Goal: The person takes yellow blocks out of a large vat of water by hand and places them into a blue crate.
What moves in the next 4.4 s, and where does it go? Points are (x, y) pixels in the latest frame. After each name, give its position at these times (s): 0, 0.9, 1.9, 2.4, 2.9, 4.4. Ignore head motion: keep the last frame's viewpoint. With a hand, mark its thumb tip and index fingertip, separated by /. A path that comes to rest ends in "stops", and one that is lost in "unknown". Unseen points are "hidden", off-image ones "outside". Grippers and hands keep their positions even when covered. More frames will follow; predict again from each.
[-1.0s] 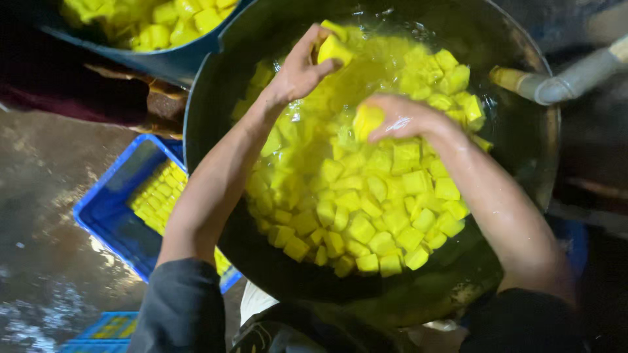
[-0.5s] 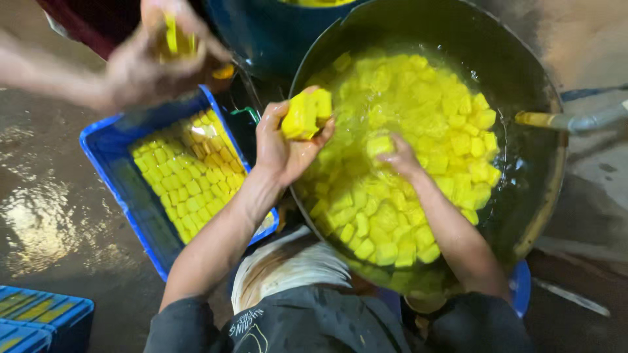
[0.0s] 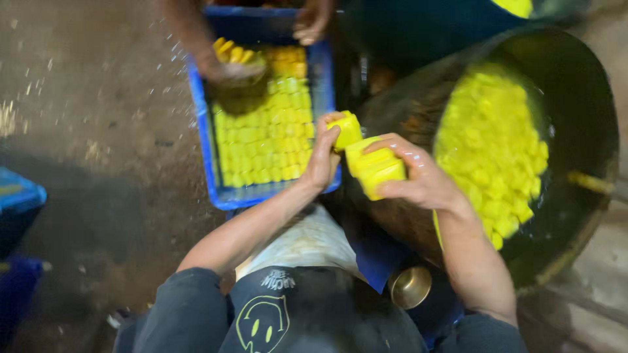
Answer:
handful of yellow blocks: hidden hidden (429, 191) (460, 167) (507, 132) (316, 158)
handful of yellow blocks: hidden hidden hidden hidden (474, 113) (303, 173)
left hand: (339, 133)/(342, 120) (216, 220)/(226, 220) (366, 150)/(370, 145) (374, 130)/(374, 120) (486, 113)/(483, 104) (295, 151)/(313, 162)
right hand: (378, 190)/(368, 151) (240, 189)/(252, 179) (435, 186)/(426, 179) (418, 131)/(423, 123) (512, 139)/(510, 118) (309, 148)/(302, 155)

